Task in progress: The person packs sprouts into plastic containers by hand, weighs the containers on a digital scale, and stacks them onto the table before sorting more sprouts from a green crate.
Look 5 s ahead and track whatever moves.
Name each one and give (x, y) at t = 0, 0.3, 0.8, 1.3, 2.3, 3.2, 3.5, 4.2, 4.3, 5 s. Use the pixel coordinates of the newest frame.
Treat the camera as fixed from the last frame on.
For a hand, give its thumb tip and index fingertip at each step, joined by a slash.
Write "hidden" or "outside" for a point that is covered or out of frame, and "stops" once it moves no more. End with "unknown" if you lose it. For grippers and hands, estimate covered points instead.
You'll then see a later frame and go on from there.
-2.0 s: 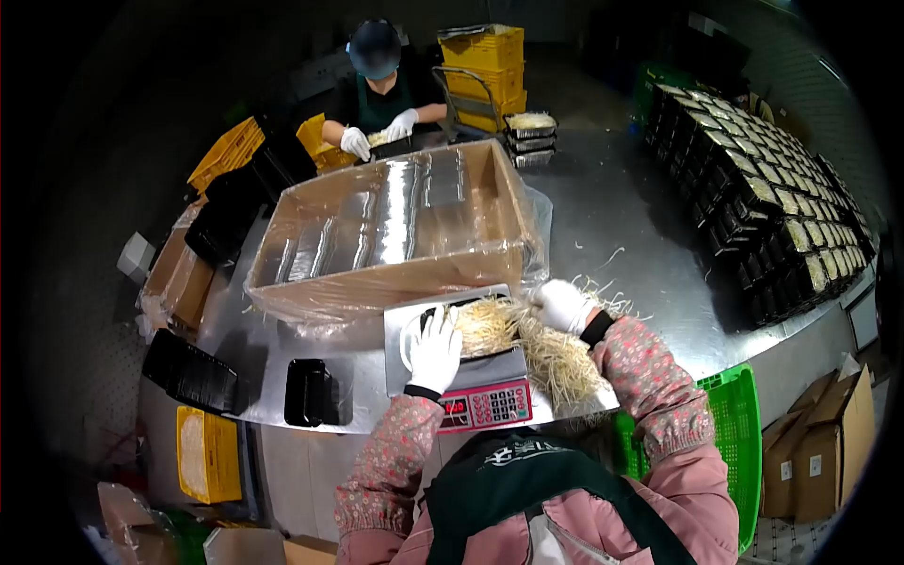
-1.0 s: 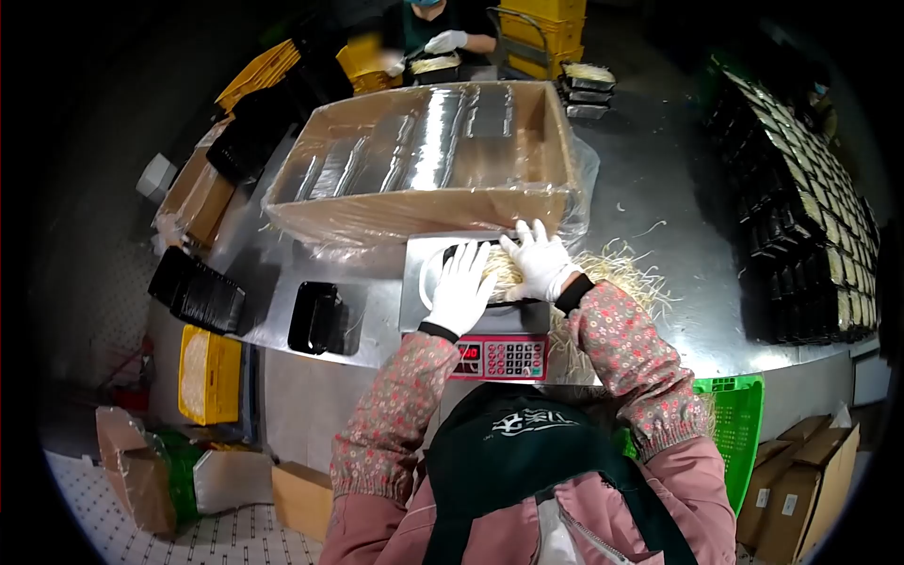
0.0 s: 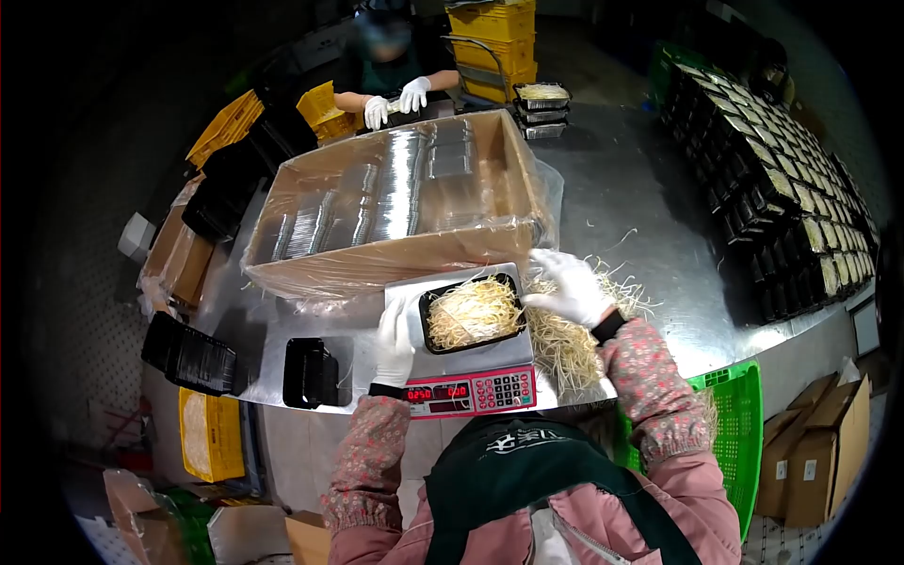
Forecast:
clear plastic lid: hidden hidden hidden hidden hidden (452, 205) (441, 258) (472, 314) stops
left hand: (401, 318)/(401, 299) (463, 319)/(458, 295) (455, 325)/(445, 295) (475, 309)/(471, 289) (478, 313)/(472, 294) (475, 309)/(453, 279) (346, 274)/(401, 263) (427, 307)/(419, 296) (428, 308)/(428, 295) (440, 355)/(439, 348)
right hand: (530, 300)/(536, 249) (473, 340)/(472, 288) (515, 314)/(504, 266) (524, 320)/(529, 316) (461, 307)/(474, 285) (478, 195)/(476, 190) (494, 266)/(478, 260) (501, 281)/(505, 272) (499, 280)/(501, 282) (517, 328)/(525, 326)

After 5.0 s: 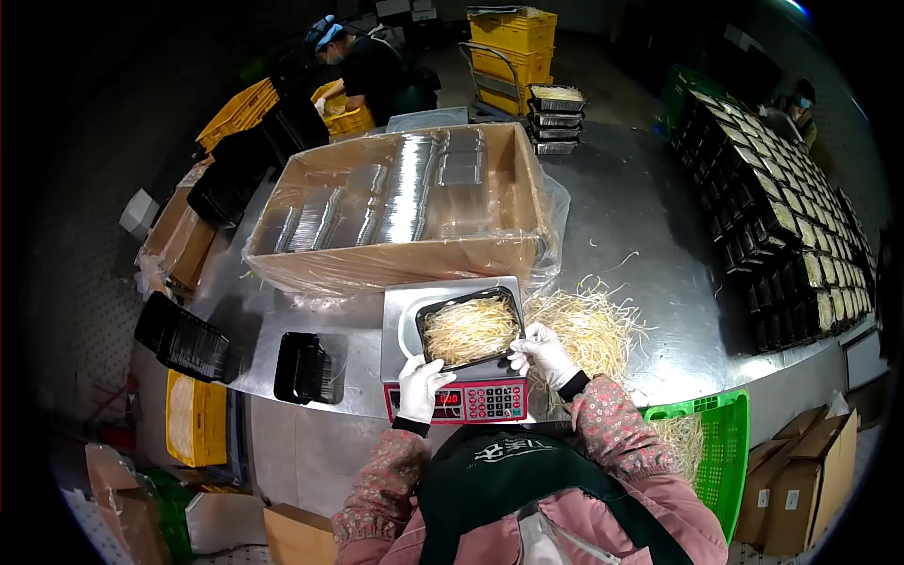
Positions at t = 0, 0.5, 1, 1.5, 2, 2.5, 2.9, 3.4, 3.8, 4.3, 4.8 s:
black plastic tray: (469, 329) (464, 330) (484, 338) (709, 319) (741, 309) (740, 294) (621, 265) (679, 249) (668, 244) stops
clear plastic lid: (469, 328) (463, 329) (480, 336) (709, 318) (740, 309) (740, 293) (621, 264) (680, 247) (670, 242) stops
left hand: (436, 362)/(436, 355) (455, 348)/(477, 361) (453, 347)/(462, 368) (524, 330)/(527, 339) (547, 320)/(552, 316) (558, 302)/(562, 303) (573, 295)/(573, 303) (561, 305)/(567, 312) (519, 303)/(524, 306) (327, 368)/(286, 368) (321, 377)/(313, 380)
right hand: (515, 341)/(523, 340) (452, 298)/(460, 270) (505, 320)/(503, 317) (715, 335)/(714, 334) (713, 309)/(740, 300) (722, 298)/(739, 285) (607, 293)/(618, 260) (657, 261)/(680, 241) (601, 238)/(612, 223) (644, 275)/(633, 270) (622, 344)/(619, 335)

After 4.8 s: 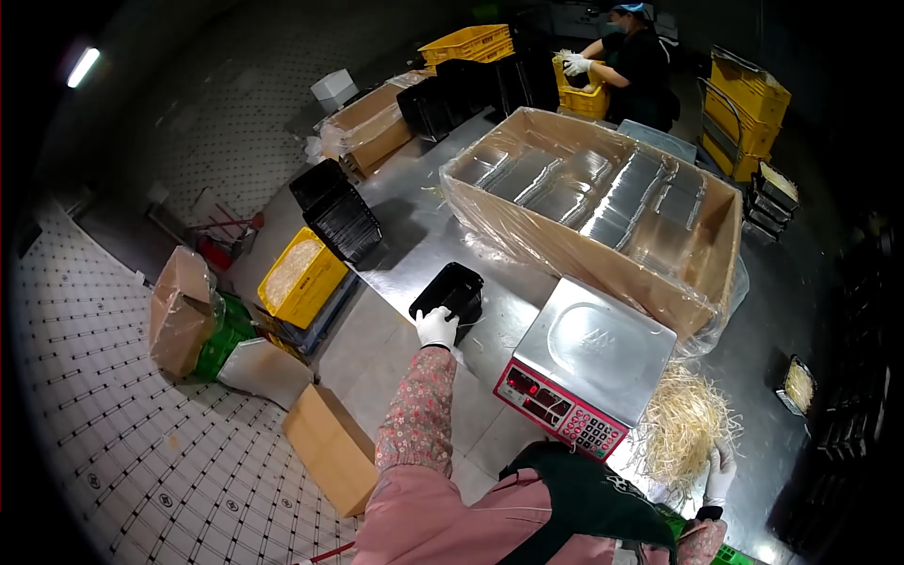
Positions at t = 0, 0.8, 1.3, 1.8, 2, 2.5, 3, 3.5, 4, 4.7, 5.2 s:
black plastic tray: (446, 297) (553, 227) (707, 436) stops
left hand: (457, 317)/(448, 315) (546, 279)/(541, 266) (679, 453)/(712, 444) outside outside outside outside outside outside (639, 562)/(652, 561) (652, 564)/(664, 557)
right hand: (714, 452)/(716, 443) (666, 523)/(696, 529) outside outside outside outside outside outside outside outside outside

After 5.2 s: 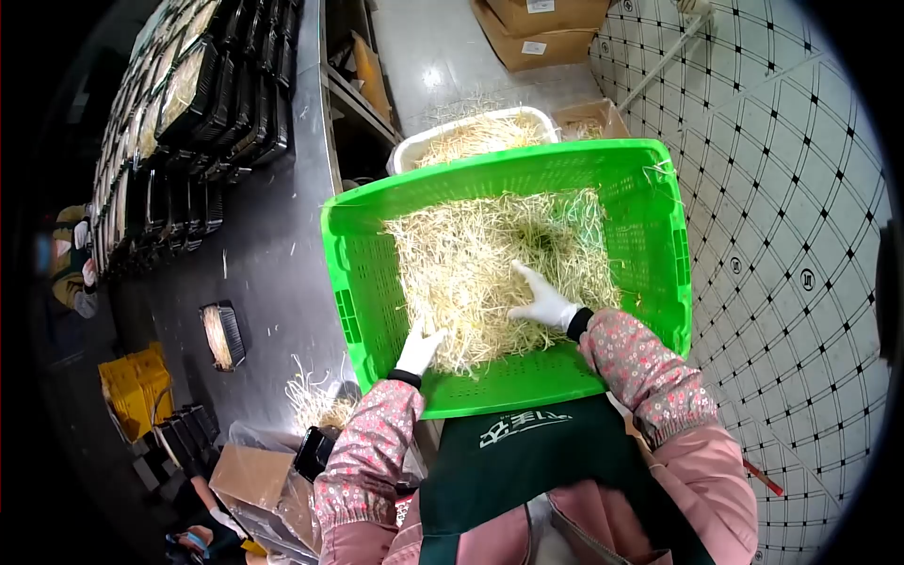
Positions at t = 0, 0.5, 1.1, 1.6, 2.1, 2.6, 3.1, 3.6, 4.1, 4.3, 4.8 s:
handful of pale sprouts: (477, 314) (474, 335) (473, 320) (484, 320) (488, 292) (493, 274) (487, 308) (488, 291) (483, 314) (482, 289) (483, 279)
left hand: (445, 330)/(431, 310) (444, 333)/(461, 322) (473, 338)/(460, 312) (464, 344)/(456, 326) (474, 362)/(482, 314) (482, 306)/(469, 247) (448, 322)/(448, 305) (464, 334)/(439, 303) (471, 328)/(476, 324) (412, 356)/(415, 333) (306, 482)/(308, 491)
right hand: (508, 309)/(515, 256) (465, 332)/(451, 306) (478, 333)/(472, 298) (515, 318)/(500, 288) (512, 302)/(500, 237) (517, 298)/(503, 238) (554, 238)/(558, 231) (515, 257)/(531, 206) (498, 353)/(491, 283) (501, 310)/(493, 258) (508, 299)/(497, 251)

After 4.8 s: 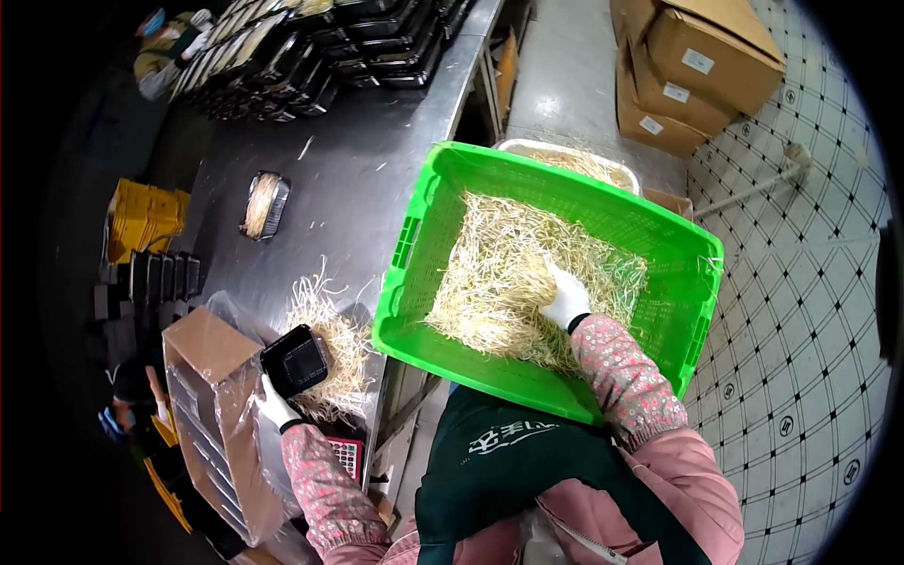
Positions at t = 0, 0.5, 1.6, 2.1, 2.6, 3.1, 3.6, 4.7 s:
black plastic tray: (295, 360) (294, 361) (270, 465) (269, 469) (259, 479) (259, 484) (259, 484) (272, 462)
handful of pale sprouts: (527, 281) (489, 284) (265, 463) (272, 460) (257, 479) (258, 485) (262, 482) (277, 452)
left hand: (263, 375)/(257, 385) (264, 379)/(263, 369) (271, 473)/(250, 467) (275, 474)/(257, 467) (260, 489)/(243, 485) (281, 517)/(277, 506) (281, 501)/(269, 498) (269, 459)/(257, 452)
right hand: (539, 309)/(551, 264) (497, 321)/(501, 254) (287, 477)/(261, 465) (271, 435)/(267, 433) (232, 409)/(233, 401) (227, 439)/(226, 433) (253, 463)/(234, 455) (251, 465)/(232, 446)

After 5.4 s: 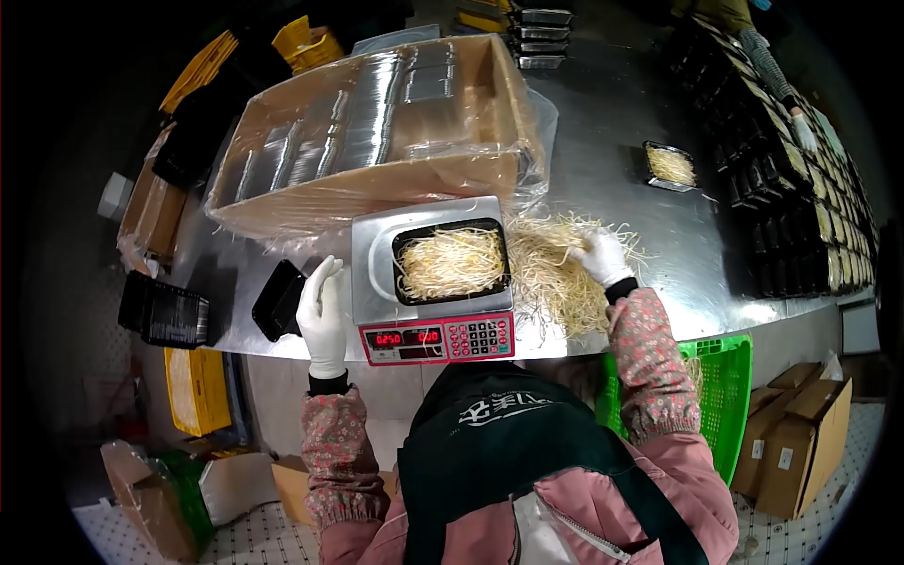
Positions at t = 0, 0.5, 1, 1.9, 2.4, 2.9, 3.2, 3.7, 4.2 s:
left hand: (330, 279)/(333, 262) (325, 292)/(329, 276) (440, 268)/(436, 233) (326, 277)/(320, 254) (424, 268)/(418, 240) (402, 271)/(392, 237) (446, 264)/(441, 233) (412, 275)/(398, 238) (442, 272)/(438, 245)
right hand: (569, 251)/(579, 234) (581, 229)/(582, 218) (460, 262)/(466, 241) (577, 255)/(585, 236) (427, 290)/(419, 261) (489, 256)/(476, 202) (466, 270)/(462, 240) (585, 241)/(588, 230) (500, 265)/(501, 253)

